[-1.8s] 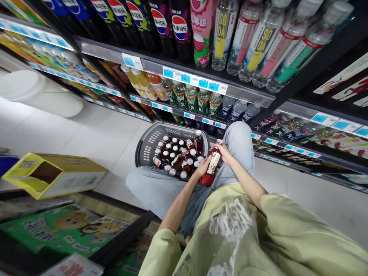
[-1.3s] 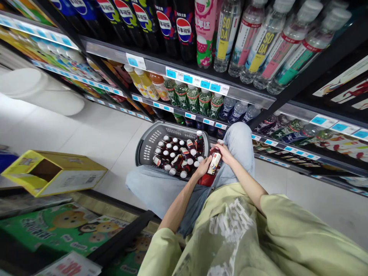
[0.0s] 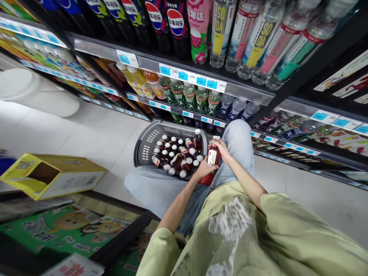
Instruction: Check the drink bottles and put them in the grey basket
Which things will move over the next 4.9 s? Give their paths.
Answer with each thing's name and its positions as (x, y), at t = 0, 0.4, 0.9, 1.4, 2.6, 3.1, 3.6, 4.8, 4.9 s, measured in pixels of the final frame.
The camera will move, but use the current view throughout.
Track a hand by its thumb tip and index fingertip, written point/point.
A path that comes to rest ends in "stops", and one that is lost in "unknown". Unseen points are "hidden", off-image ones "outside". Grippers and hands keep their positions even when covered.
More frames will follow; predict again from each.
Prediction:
left hand: (218, 166)/(213, 159) (217, 166)/(213, 158) (216, 166)/(213, 158) (215, 166)/(215, 160) (216, 166)/(220, 162) (212, 167)/(220, 164) (212, 167)/(220, 163) (214, 166)/(208, 153) (214, 167)/(208, 154)

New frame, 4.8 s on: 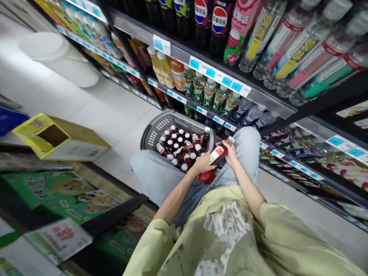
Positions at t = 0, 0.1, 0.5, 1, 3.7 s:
dark red drink bottle with white cap: (219, 153) (217, 153) (214, 152) (211, 149) (167, 151)
left hand: (216, 166)/(213, 152) (216, 167)/(213, 153) (211, 167)/(214, 159) (207, 154)/(203, 146) (174, 143)/(173, 142)
right hand: (222, 140)/(224, 141) (220, 142)/(223, 141) (213, 152)/(218, 140) (207, 160)/(210, 143) (206, 158)/(203, 157)

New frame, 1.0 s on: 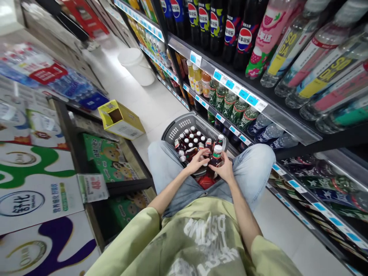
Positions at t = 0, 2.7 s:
dark red drink bottle with white cap: (216, 156) (180, 147)
left hand: (210, 160)/(210, 151) (188, 141)/(188, 140)
right hand: (209, 165)/(217, 150) (211, 164)/(208, 162)

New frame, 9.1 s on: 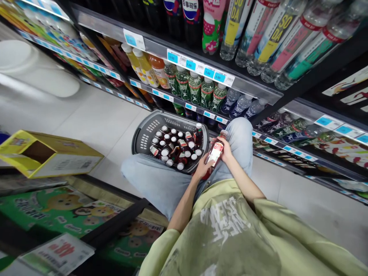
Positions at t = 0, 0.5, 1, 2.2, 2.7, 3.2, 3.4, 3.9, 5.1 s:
left hand: (214, 159)/(213, 154) (221, 172)/(215, 158) (220, 170)/(214, 156) (220, 170)/(214, 154) (220, 170)/(214, 154) (220, 171)/(213, 153) (220, 172)/(212, 153) (220, 173)/(211, 151) (219, 165)/(209, 152)
right hand: (216, 136)/(217, 139) (217, 136)/(217, 139) (217, 136)/(217, 139) (217, 136)/(217, 139) (216, 136)/(217, 139) (217, 137)/(217, 139) (217, 137)/(217, 139) (219, 140)/(217, 140) (232, 131)/(222, 136)

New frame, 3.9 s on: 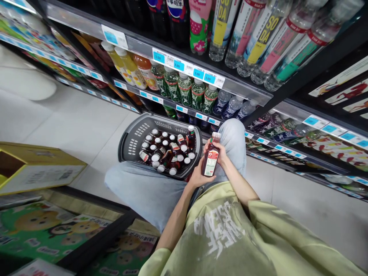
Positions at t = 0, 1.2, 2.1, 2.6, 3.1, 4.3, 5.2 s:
left hand: (214, 176)/(205, 155) (213, 168)/(203, 155) (210, 166)/(204, 161) (199, 161)/(214, 173) (200, 158)/(209, 167) (203, 157)/(208, 163) (202, 157)/(209, 161)
right hand: (212, 143)/(209, 143) (225, 133)/(215, 139) (222, 132)/(213, 137) (221, 132)/(212, 138) (217, 131)/(210, 141) stops

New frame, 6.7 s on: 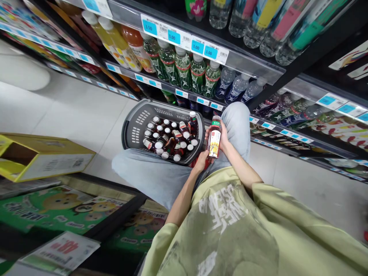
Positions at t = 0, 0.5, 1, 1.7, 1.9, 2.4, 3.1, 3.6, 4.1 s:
dark red drink bottle with white cap: (214, 140) (214, 140) (210, 140) (210, 146) stops
left hand: (208, 149)/(212, 160) (212, 148)/(209, 144) (216, 153)/(205, 140) (206, 149)/(214, 145) (201, 145)/(217, 148) (199, 145)/(219, 151) (199, 143)/(218, 150) (209, 150)/(214, 145) (216, 154)/(209, 145)

